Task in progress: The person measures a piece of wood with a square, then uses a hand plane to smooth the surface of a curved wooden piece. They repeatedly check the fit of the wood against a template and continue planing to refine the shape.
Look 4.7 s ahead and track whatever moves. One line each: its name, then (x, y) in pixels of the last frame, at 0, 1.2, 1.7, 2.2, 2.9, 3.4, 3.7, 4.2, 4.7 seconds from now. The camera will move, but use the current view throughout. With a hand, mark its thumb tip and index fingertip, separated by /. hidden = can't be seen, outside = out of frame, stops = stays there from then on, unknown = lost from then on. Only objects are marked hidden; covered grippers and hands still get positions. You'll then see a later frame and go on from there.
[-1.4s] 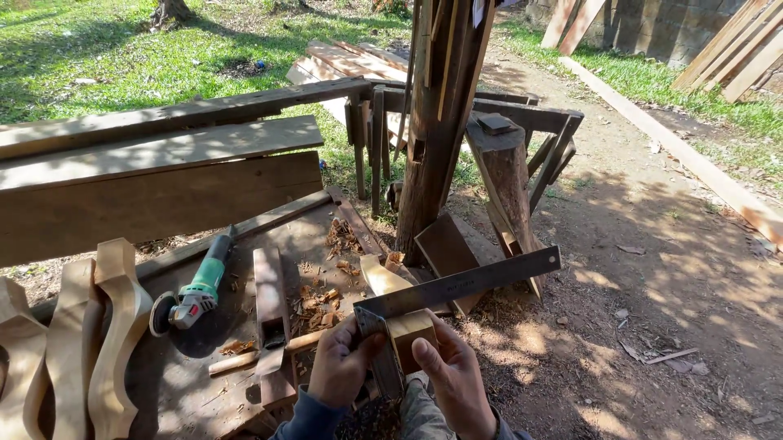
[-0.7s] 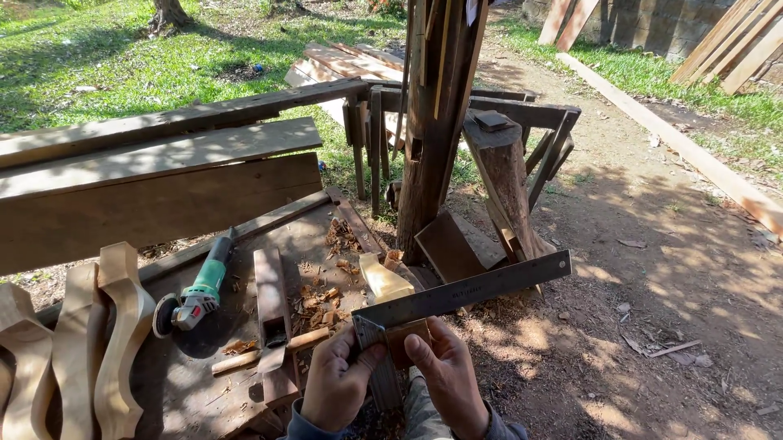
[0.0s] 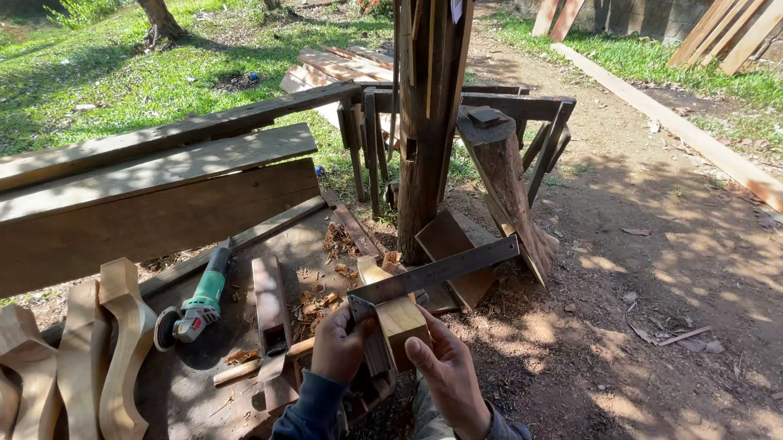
metal try square: (416, 279) (414, 293) (256, 314) (191, 346) stops
curved wooden leg: (391, 306) (400, 310) (383, 318) (379, 333) (389, 317) (388, 292) (383, 295) stops
straight reddish wooden strip: hidden hidden outside outside outside (344, 299) (340, 295) (339, 311) (342, 313)
left hand: (371, 319)/(373, 310) (371, 348)/(374, 333) (259, 358)/(259, 352) outside outside (375, 399)/(351, 370) (373, 404)/(348, 373) (374, 408)/(346, 377) (378, 412)/(349, 375)
right hand: (415, 341)/(415, 306) (431, 317)/(400, 319) (421, 323)/(371, 339) (397, 344)/(365, 363) (385, 368)/(381, 362) (377, 382)/(390, 347) (373, 385)/(384, 352) (370, 388)/(381, 354) (383, 385)/(384, 353)

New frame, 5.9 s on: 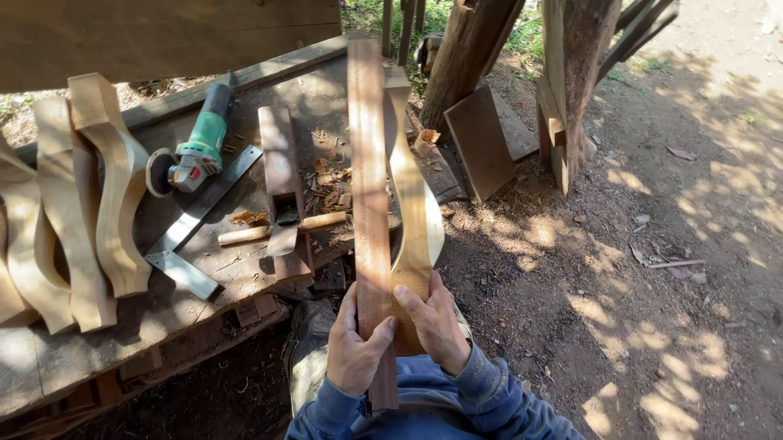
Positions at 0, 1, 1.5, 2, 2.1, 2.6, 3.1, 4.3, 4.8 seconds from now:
curved wooden leg: (414, 214) (412, 225) (396, 228) (392, 231) (393, 231) (396, 235) (399, 234) (418, 226) (414, 218)
straight reddish wooden strip: (372, 220) (373, 244) (363, 241) (361, 249) (363, 252) (365, 254) (367, 255) hidden hidden
left hand: (394, 320)/(370, 279) (395, 313)/(375, 278) (396, 313)/(379, 278) (385, 305)/(374, 274) stops
right hand: (403, 288)/(402, 266) (402, 288)/(396, 274) (405, 284)/(401, 273) (412, 286)/(404, 283) (409, 287)/(399, 287) (409, 288)/(398, 283) (410, 289)/(402, 278) (449, 213)/(407, 224) (449, 195)/(405, 208)

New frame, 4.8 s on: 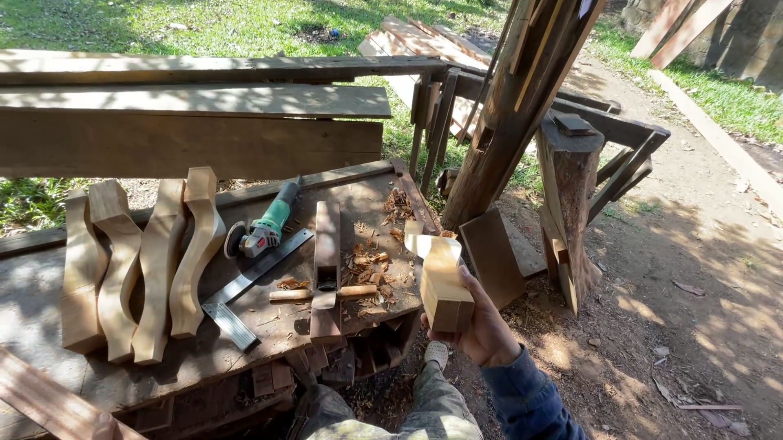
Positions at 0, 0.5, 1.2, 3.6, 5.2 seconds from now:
curved wooden leg: (442, 269) (439, 263) (342, 292) outside outside
straight reddish wooden strip: hidden (43, 411) (89, 386) stops
right hand: (468, 271)/(430, 282) (466, 261)/(421, 280) (416, 368)/(416, 331) unknown

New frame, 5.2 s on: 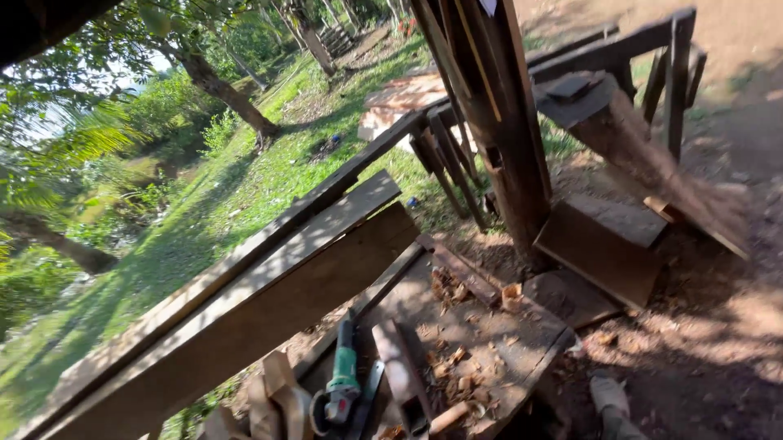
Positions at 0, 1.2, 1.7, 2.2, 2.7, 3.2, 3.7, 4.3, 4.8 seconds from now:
curved wooden leg: (289, 397) (289, 397) (275, 429) outside outside (514, 407) (524, 420) (512, 415) (490, 371)
wooden hand plane: (406, 389) (406, 389) (406, 389) (406, 389) (406, 389) (406, 389) (355, 414) (350, 408) (350, 417)

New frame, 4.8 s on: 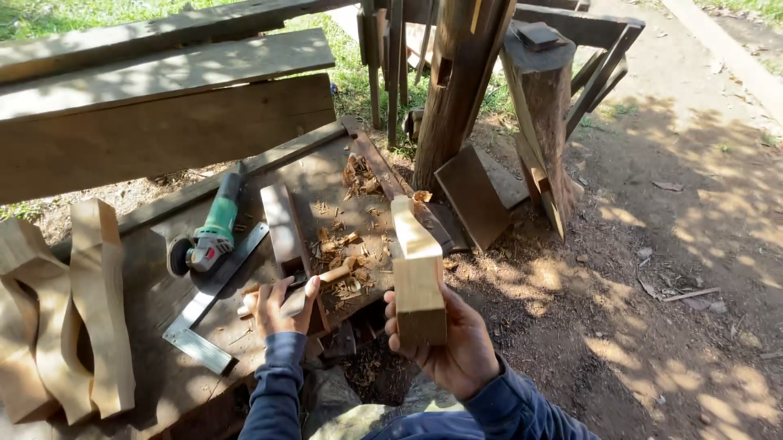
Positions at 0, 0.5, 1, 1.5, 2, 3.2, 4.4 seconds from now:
curved wooden leg: (417, 263) (403, 290) (399, 298) (398, 301) (426, 287) stops
straight reddish wooden strip: outside outside outside (296, 301) (380, 333) (392, 308) (399, 300)
left hand: (317, 282)/(289, 281) (133, 395)/(65, 421) outside (317, 423)/(295, 385) (342, 418)/(377, 426) (376, 378)/(382, 356) (378, 380)/(378, 350)
right hand: (442, 284)/(388, 295) (427, 304)/(389, 310) (417, 320)/(384, 331) (398, 338)/(372, 342) (416, 337)/(389, 341) (409, 342)/(399, 337) (420, 334)/(399, 343)

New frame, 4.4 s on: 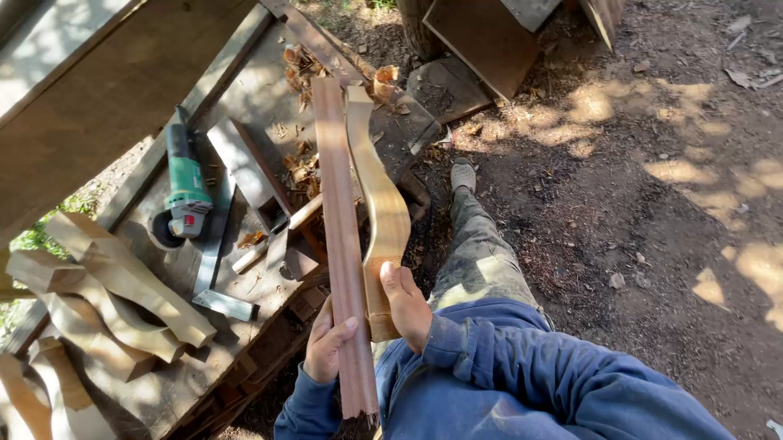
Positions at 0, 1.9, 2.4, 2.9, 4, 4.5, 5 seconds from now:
curved wooden leg: (385, 218) (371, 196) (374, 194) (373, 204) (384, 223) (390, 215) (398, 213)
straight reddish wooden strip: (344, 244) hidden hidden (65, 371) (103, 380) stops
wooden hand plane: (266, 203) (266, 203) (266, 203) (266, 203) (320, 302) (349, 282) (352, 259)
right hand: (389, 266)/(375, 277) (399, 191)/(348, 225) (393, 191)/(350, 223) (396, 226)/(347, 250) (399, 267)/(357, 281) (396, 262)/(355, 279) (406, 279)/(373, 281)

